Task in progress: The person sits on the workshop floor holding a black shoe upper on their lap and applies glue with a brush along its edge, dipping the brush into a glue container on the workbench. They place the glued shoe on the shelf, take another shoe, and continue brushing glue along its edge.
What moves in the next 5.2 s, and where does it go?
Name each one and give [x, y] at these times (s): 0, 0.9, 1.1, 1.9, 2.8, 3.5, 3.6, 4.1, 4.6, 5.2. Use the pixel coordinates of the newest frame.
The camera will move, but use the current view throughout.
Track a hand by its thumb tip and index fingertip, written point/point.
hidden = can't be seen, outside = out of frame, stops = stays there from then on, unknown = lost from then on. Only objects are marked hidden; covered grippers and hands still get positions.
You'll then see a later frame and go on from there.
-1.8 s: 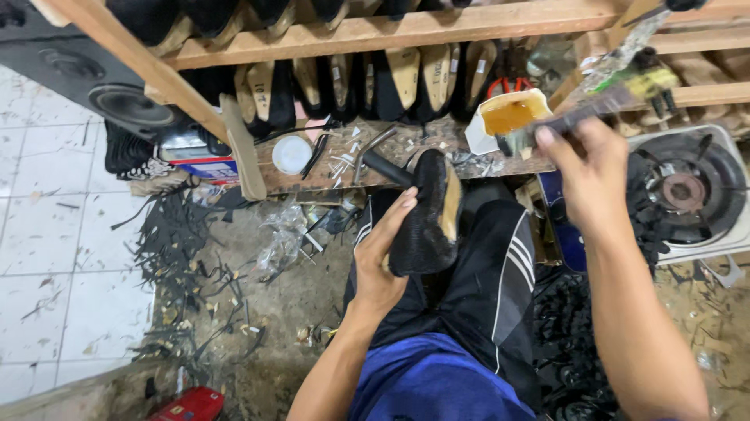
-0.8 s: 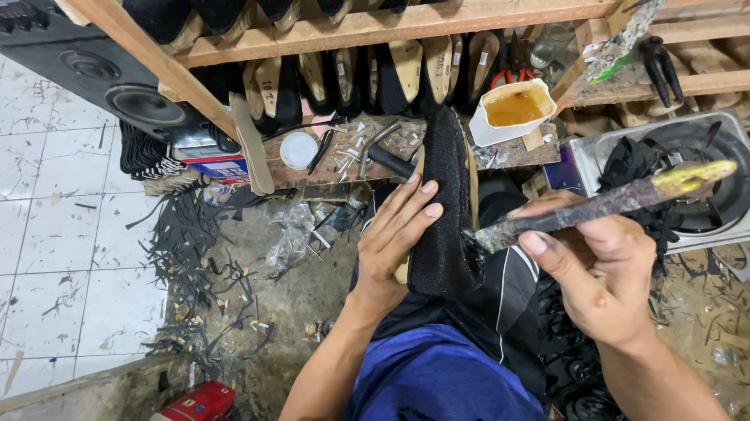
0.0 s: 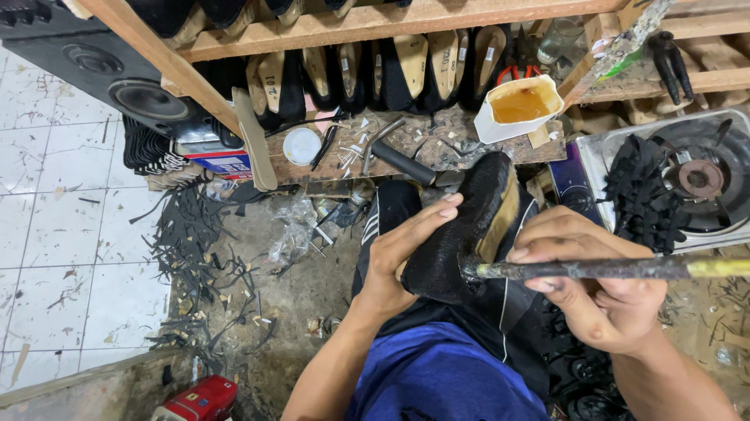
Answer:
black shoe on a wooden last: [464, 232] [463, 256] [460, 256] [448, 242] [444, 253] [440, 259] [441, 259] [437, 256] [435, 250] [434, 248]
glue brush with yellow-tipped handle: [609, 269] [603, 275] [602, 289] [549, 212] [533, 258] [508, 277] [521, 272] [519, 255] [592, 168] [576, 196]
left hand: [460, 261]/[453, 211] [449, 276]/[457, 247] [454, 274]/[462, 251] [402, 212]/[412, 196] [409, 216]/[433, 206] [403, 207]/[440, 202] [406, 206]/[442, 204] [402, 209]/[436, 200] [403, 227]/[427, 203] [402, 222]/[428, 199]
right hand: [534, 279]/[528, 257] [520, 251]/[521, 236] [511, 258]/[518, 243] [489, 198]/[495, 177] [481, 217]/[489, 197] [478, 243]/[478, 215] [475, 233]/[479, 210] [477, 237]/[477, 216] [508, 194]/[509, 178] [507, 202]/[506, 183]

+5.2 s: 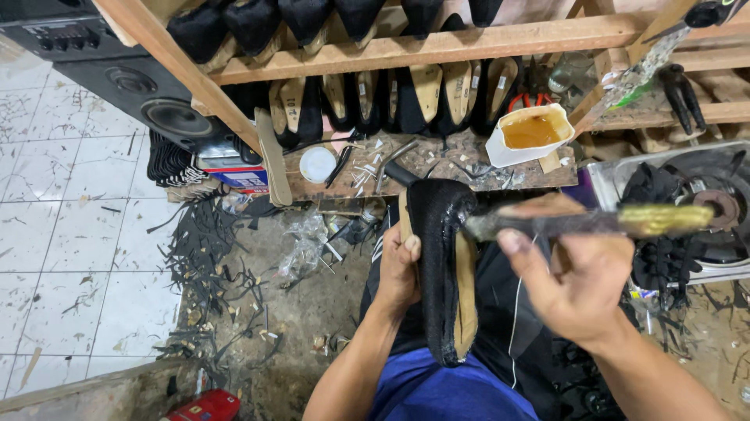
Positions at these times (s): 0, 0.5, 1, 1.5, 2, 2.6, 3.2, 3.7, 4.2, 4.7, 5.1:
black shoe on a wooden last: [443, 269] [435, 263] [423, 264] [440, 260] [443, 258] [443, 256] [444, 256] [442, 256] [444, 257] [443, 259] [423, 274]
glue brush with yellow-tipped handle: [586, 222] [593, 302] [640, 266] [585, 283] [551, 307] [566, 301] [519, 323] [541, 313] [537, 314] [521, 317] [670, 278]
left hand: [412, 242]/[438, 220] [391, 228]/[436, 212] [426, 229]/[455, 245] [404, 247]/[439, 212] [415, 248]/[431, 211] [420, 245]/[435, 212] [419, 245]/[429, 217] [418, 241]/[431, 214] [422, 242]/[432, 214] [408, 246]/[439, 212] [391, 223]/[454, 257]
right hand: [517, 226]/[517, 207] [513, 280]/[512, 258] [610, 269]/[618, 259] [510, 236]/[528, 220] [498, 252]/[511, 233] [507, 246]/[519, 232] [481, 273]/[492, 244] [503, 257]/[510, 237] [496, 263]/[506, 236] [491, 287]/[496, 251] [690, 305]/[651, 280]

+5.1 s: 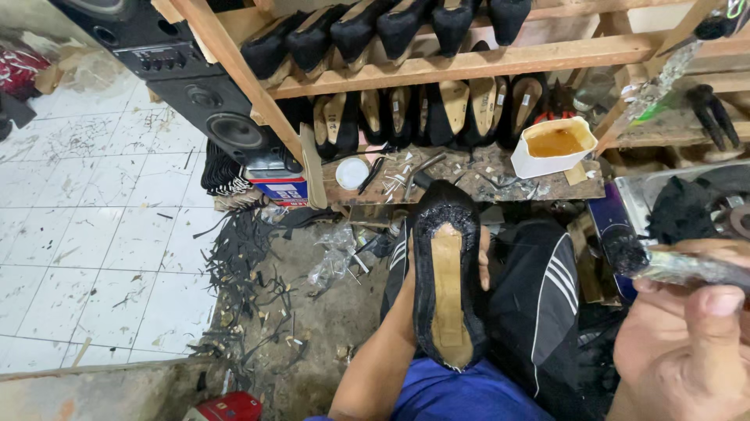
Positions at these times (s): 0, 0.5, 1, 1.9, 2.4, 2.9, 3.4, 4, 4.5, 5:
black shoe on a wooden last: [446, 276] [437, 297] [438, 320] [475, 287] [482, 284] [487, 279] [490, 271] [483, 266] stops
glue brush with yellow-tipped handle: [694, 268] [683, 330] [709, 413] [583, 368] [564, 364] [683, 279] [681, 209] [670, 200] [632, 272] [638, 289]
left hand: [417, 226]/[478, 260] [426, 263]/[458, 271] [439, 264]/[478, 262] [447, 274]/[454, 244] [459, 269]/[466, 246] [469, 262]/[473, 244] [473, 263]/[475, 235] [461, 252]/[471, 229] [461, 247]/[464, 230] [459, 250]/[465, 231]
right hand: [714, 292]/[675, 272] [694, 352]/[672, 320] outside/[726, 398] [543, 297]/[544, 285] [529, 304]/[540, 280] [577, 283]/[584, 261] [594, 243]/[596, 227] [585, 221]/[591, 208] [547, 243]/[560, 224] [556, 249]/[555, 225]

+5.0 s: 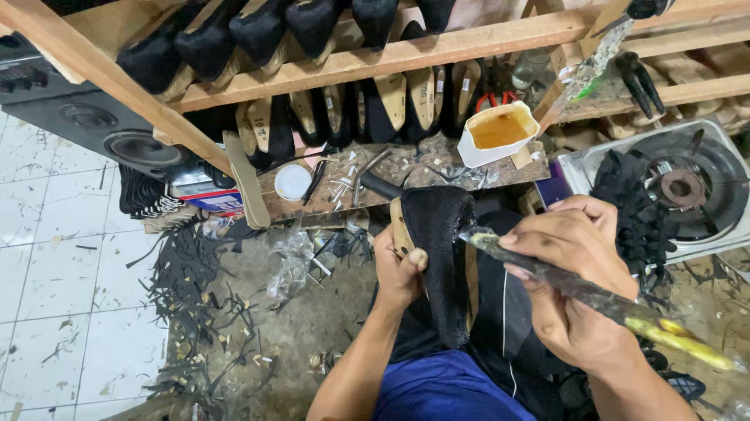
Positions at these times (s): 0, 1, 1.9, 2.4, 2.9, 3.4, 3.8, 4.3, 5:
black shoe on a wooden last: [442, 262] [413, 278] [421, 270] [401, 281] [428, 268] [434, 274] [435, 280] stops
glue brush with yellow-tipped handle: [598, 299] [658, 273] [585, 111] [532, 110] [593, 162] [546, 242] [577, 254] [540, 286] [546, 301]
left hand: [418, 252]/[423, 228] [419, 253]/[440, 271] [377, 237]/[416, 227] [364, 259]/[400, 249] [397, 240]/[416, 222] [411, 264]/[409, 218] [416, 275]/[411, 225] stops
right hand: [515, 260]/[511, 239] [652, 295]/[636, 282] [549, 122]/[550, 122] [517, 131]/[524, 128] [529, 178]/[532, 166] [495, 214]/[507, 200] [510, 226]/[517, 210] [494, 244]/[501, 229] [498, 252]/[504, 236]

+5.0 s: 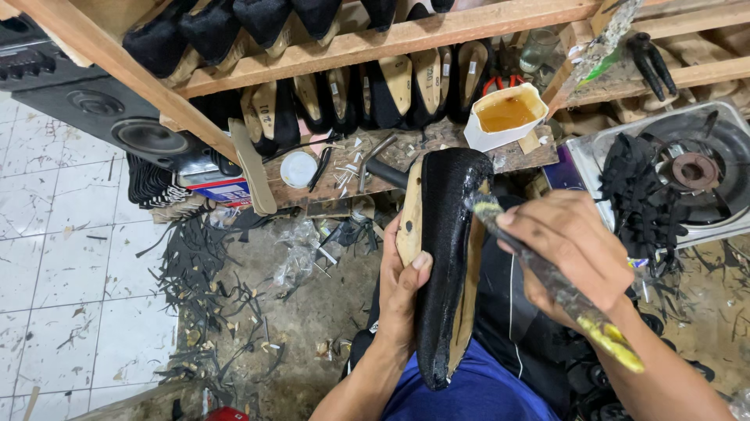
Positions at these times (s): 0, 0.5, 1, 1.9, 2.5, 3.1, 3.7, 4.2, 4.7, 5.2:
black shoe on a wooden last: [445, 263] [445, 258] [444, 253] [447, 248] [447, 245] [455, 244] [456, 245] [453, 255] stops
glue brush with yellow-tipped handle: [553, 281] [540, 308] [534, 332] [516, 333] [513, 353] [560, 224] [575, 191] [619, 141] [633, 157] [633, 156]
left hand: [426, 257]/[417, 208] [421, 248]/[411, 205] [415, 243]/[416, 200] [415, 233]/[417, 197] [416, 232]/[419, 197] [430, 230]/[424, 192] [431, 234]/[428, 194] [431, 244]/[425, 199] [432, 259]/[417, 195] [437, 266]/[422, 197]
right hand: [505, 233]/[511, 216] [493, 258]/[497, 235] [491, 285]/[494, 262] [494, 298]/[486, 275] [476, 325]/[477, 311] [507, 269]/[501, 250] [515, 228]/[514, 214] [543, 175]/[546, 171] [558, 187]/[561, 175] [564, 190]/[566, 175]

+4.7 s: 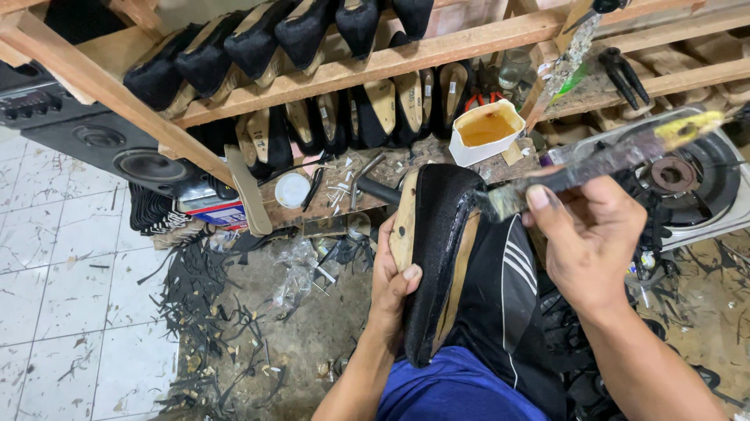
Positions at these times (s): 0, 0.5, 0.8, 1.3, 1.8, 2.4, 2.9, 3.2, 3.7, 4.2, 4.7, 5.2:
black shoe on a wooden last: [438, 260] [441, 262] [439, 260] [440, 266] [436, 278] [426, 285] [431, 300] [430, 297] [427, 281] [422, 268] [412, 263] [418, 267]
glue brush with yellow-tipped handle: [602, 163] [603, 162] [609, 173] [608, 175] [600, 335] [715, 354] [647, 260] [565, 229] [575, 202] [638, 268] [664, 297] [608, 243]
left hand: [420, 269]/[406, 209] [425, 276]/[411, 210] [418, 273]/[409, 209] [425, 279]/[415, 211] [405, 283]/[426, 211] [394, 255]/[452, 255] [390, 278]/[464, 267] [388, 272]/[459, 262] [386, 262]/[450, 248] [380, 267]/[447, 252] [379, 244]/[438, 247] [379, 254]/[441, 243]
right hand: [536, 194]/[538, 183] [541, 197]/[543, 183] [542, 197]/[547, 187] [540, 200]/[542, 193] [531, 301]/[530, 289] [687, 363]/[720, 337] [589, 294]/[660, 195] [523, 275]/[566, 169] [527, 241]/[571, 159] [574, 279]/[644, 216] [578, 323]/[708, 263] [538, 287]/[668, 224]

